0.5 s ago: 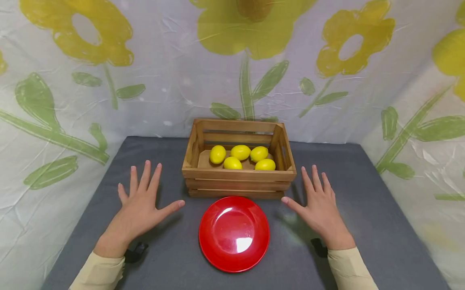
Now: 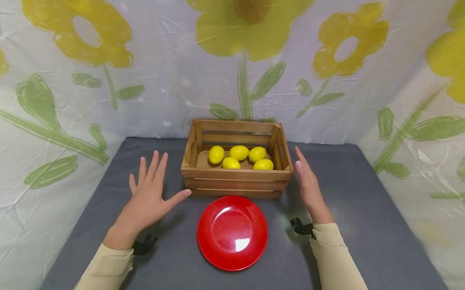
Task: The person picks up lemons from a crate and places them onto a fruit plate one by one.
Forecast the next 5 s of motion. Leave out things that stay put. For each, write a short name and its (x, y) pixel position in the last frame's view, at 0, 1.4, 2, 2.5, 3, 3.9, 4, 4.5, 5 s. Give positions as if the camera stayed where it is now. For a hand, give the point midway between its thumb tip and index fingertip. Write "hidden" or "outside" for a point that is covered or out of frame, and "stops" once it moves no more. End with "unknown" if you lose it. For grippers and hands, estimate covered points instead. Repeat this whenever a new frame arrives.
yellow lemon: (216, 155) (216, 155) (216, 155) (216, 155) (216, 155) (216, 156) (216, 156) (219, 151) (216, 143)
left hand: (173, 172) (225, 136) (227, 145) (225, 146) (219, 151) (219, 155) (219, 156) (221, 150) (217, 145)

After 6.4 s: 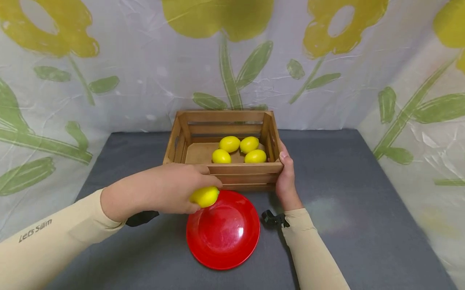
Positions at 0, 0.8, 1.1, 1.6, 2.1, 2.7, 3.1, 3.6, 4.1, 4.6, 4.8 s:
yellow lemon: (204, 195) (209, 213) stops
left hand: (205, 201) (207, 217) (208, 217) (209, 220) (209, 220) (209, 218) (211, 218) (225, 205) (240, 168) (251, 147) (254, 146)

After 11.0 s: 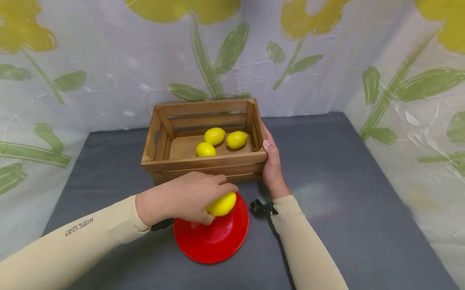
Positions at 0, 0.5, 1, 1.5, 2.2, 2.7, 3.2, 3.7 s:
left hand: (220, 206) (220, 207) (219, 209) (220, 208) (220, 206) (219, 197) (219, 174) (227, 139)

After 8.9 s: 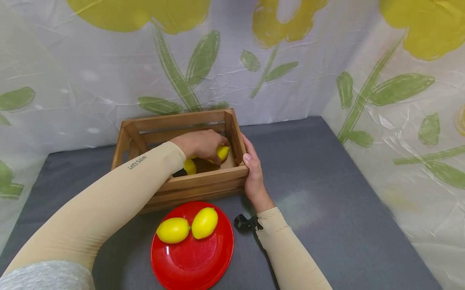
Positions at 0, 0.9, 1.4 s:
yellow lemon: (220, 152) (222, 151) (212, 139)
left hand: (220, 154) (220, 153) (213, 142)

